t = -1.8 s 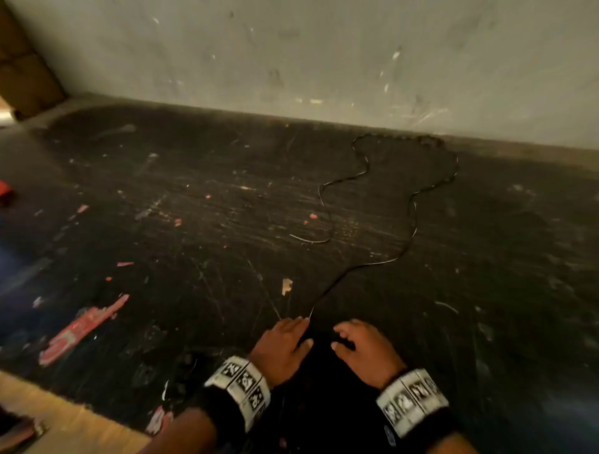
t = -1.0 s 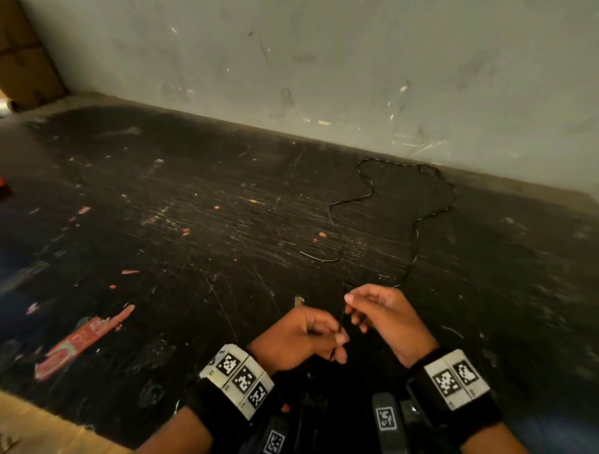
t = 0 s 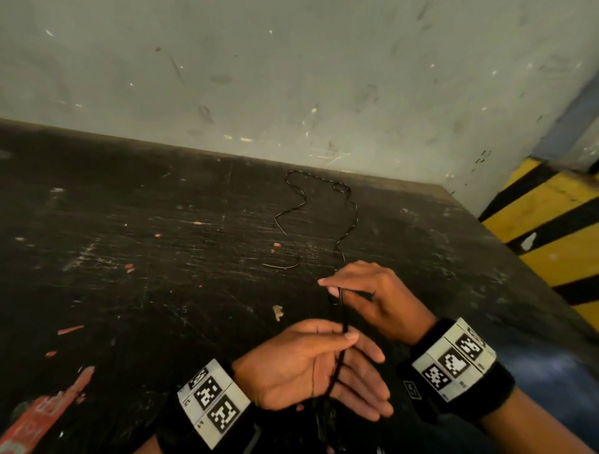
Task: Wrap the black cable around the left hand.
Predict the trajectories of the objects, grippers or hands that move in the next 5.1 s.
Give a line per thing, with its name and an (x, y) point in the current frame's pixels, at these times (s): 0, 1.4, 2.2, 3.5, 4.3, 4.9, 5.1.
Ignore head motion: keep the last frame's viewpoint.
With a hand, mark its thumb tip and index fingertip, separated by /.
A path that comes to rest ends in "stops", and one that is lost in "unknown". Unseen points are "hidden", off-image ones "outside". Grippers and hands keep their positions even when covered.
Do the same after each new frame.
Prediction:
black cable: (344, 318) (372, 307) (323, 245) (307, 242) (321, 277) (313, 226) (304, 217)
left hand: (359, 329)/(386, 349) (454, 335)/(471, 290) (429, 211)/(404, 178) (376, 185)/(366, 160) (396, 242)/(405, 229) (385, 158)/(414, 159) (346, 143)/(364, 148)
right hand: (335, 287)/(317, 278) (475, 295)/(468, 289) (380, 310)/(366, 306) (357, 284)/(345, 289) (412, 231)/(418, 234) (365, 251)/(345, 252) (349, 279)/(335, 277)

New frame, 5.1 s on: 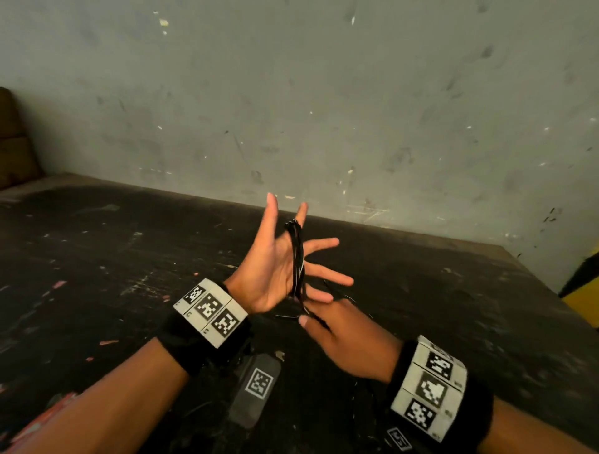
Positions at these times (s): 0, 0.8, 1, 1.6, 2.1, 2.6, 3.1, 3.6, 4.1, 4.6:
black cable: (298, 262) (304, 295) (312, 302) (315, 321) (305, 244) (309, 289) (306, 298) (308, 296) (302, 214) (292, 197)
left hand: (272, 196)/(318, 201) (308, 242)/(335, 237) (320, 252)/(343, 241) (325, 252)/(384, 282) (267, 175)/(334, 188) (314, 233)/(350, 247) (326, 236)/(367, 268) (330, 235)/(376, 264) (287, 148)/(346, 157) (266, 133)/(322, 141)
right hand: (295, 316)/(289, 314) (320, 323)/(327, 334) (314, 314)/(323, 327) (356, 239)/(363, 240) (298, 319)/(299, 317) (337, 262)/(352, 265) (351, 223)/(373, 219) (350, 223)/(375, 229) (324, 268)/(309, 261) (340, 269)/(323, 272)

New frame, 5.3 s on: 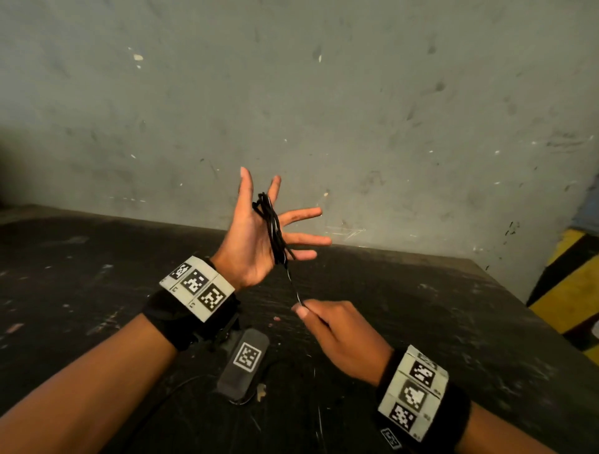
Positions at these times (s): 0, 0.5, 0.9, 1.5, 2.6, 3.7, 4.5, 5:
black cable: (273, 230) (296, 291) (293, 326) (298, 255) (281, 254) (284, 290) (258, 201) (250, 209)
left hand: (244, 173)/(286, 173) (307, 240)/(321, 227) (321, 271)/(348, 281) (290, 189)/(345, 201) (275, 204)/(283, 198) (313, 250)/(317, 260) (252, 145)/(295, 139) (222, 163)/(238, 160)
right hand: (296, 311)/(303, 331) (328, 302)/(329, 305) (369, 221)/(391, 226) (309, 298)/(306, 296) (285, 340)/(289, 347) (346, 259)/(362, 254) (292, 292)/(297, 307) (276, 320)/(289, 337)

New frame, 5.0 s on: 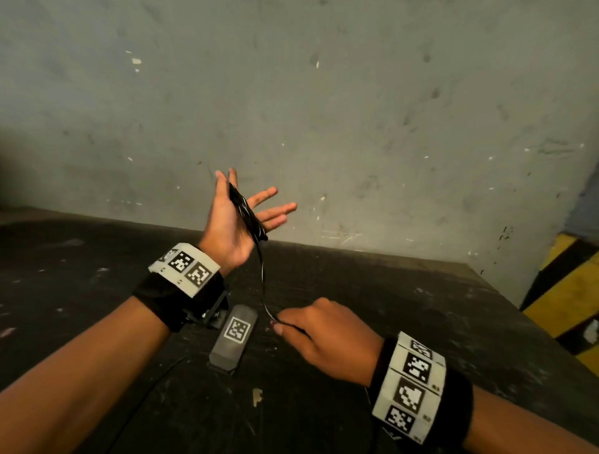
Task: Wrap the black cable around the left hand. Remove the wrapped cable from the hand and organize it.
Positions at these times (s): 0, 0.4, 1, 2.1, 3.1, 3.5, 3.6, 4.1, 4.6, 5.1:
black cable: (248, 214) (264, 250) (292, 296) (281, 296) (271, 246) (274, 270) (278, 278) (304, 296) (281, 384) outside
left hand: (221, 169)/(236, 166) (266, 198)/(269, 185) (311, 246)/(350, 248) (293, 242)/(328, 270) (253, 179)/(320, 202) (291, 216)/(291, 208) (303, 230)/(297, 214) (315, 249)/(306, 318) (290, 305)/(285, 355) (171, 406)/(170, 449)
right hand: (273, 326)/(286, 342) (296, 279)/(306, 293) (321, 232)/(356, 239) (314, 262)/(317, 268) (277, 298)/(282, 316) (284, 327)/(293, 339) (289, 319)/(294, 324) (295, 307)/(309, 275) (280, 337)/(283, 341) (170, 437)/(172, 434)

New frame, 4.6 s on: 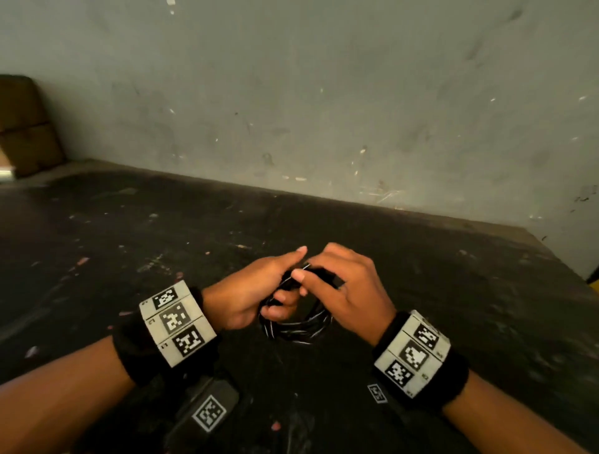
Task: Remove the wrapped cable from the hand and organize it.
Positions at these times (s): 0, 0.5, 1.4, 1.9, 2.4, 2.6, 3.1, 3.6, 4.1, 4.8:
black cable: (298, 314) (199, 388) (150, 382) (155, 389) (207, 383) (245, 377) (313, 369) (316, 346) (293, 326) (287, 304)
black tie strap: hidden hidden hidden (191, 362) (233, 346) (266, 327) (328, 317) (356, 303) (297, 308) (298, 272)
left hand: (311, 242)/(302, 288) (203, 323)/(201, 356) (158, 337)/(159, 358) (172, 344)/(165, 360) (230, 338)/(210, 359) (260, 334)/(240, 359) (306, 318)/(309, 341) (308, 293)/(313, 315) (283, 265)/(285, 259) (286, 265)/(295, 279)
right hand: (298, 270)/(302, 276) (201, 346)/(204, 345) (180, 371)/(181, 368) (194, 359)/(189, 359) (231, 348)/(227, 350) (273, 328)/(268, 332) (327, 330)/(322, 318) (345, 317)/(343, 307) (304, 315)/(298, 317) (299, 291)/(295, 290)

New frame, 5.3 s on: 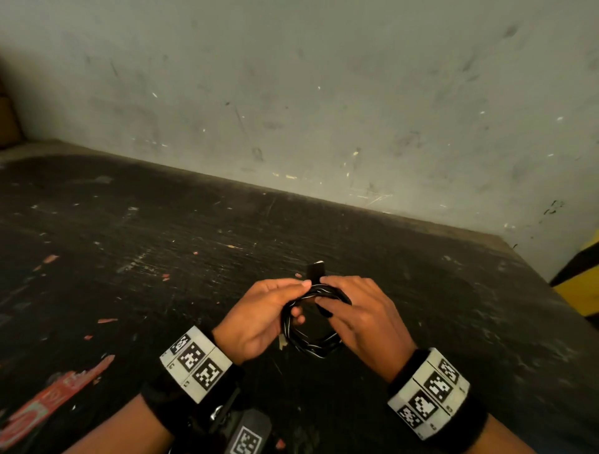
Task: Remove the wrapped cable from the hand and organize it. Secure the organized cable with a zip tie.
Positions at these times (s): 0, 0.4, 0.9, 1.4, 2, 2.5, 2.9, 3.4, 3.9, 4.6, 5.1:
black cable: (314, 321) (322, 336) (330, 344) (326, 357) (335, 327) (304, 329) (208, 408) outside (198, 435) (273, 387) (265, 359)
black tie strap: (316, 276) (330, 291) (334, 301) (341, 316) (359, 303) (333, 334) (231, 400) hidden hidden hidden hidden
black tie strap: hidden hidden hidden hidden hidden hidden hidden outside (226, 389) (295, 343) (283, 316)
left hand: (312, 284)/(323, 288) (319, 297)/(324, 296) (330, 309)/(325, 310) (332, 322)/(330, 326) (335, 328)/(335, 299) (290, 315)/(299, 313) (197, 387)/(210, 393) (60, 441)/outside (217, 376)/(205, 395) (289, 354)/(281, 368) (279, 324)/(269, 340)
right hand: (331, 321)/(319, 304) (328, 316)/(318, 307) (332, 310)/(333, 305) (336, 314)/(342, 300) (358, 297)/(376, 294) (340, 323)/(344, 317) (221, 390)/(218, 383) outside/(177, 442) (225, 393)/(226, 401) (300, 345)/(296, 349) (290, 313)/(280, 319)

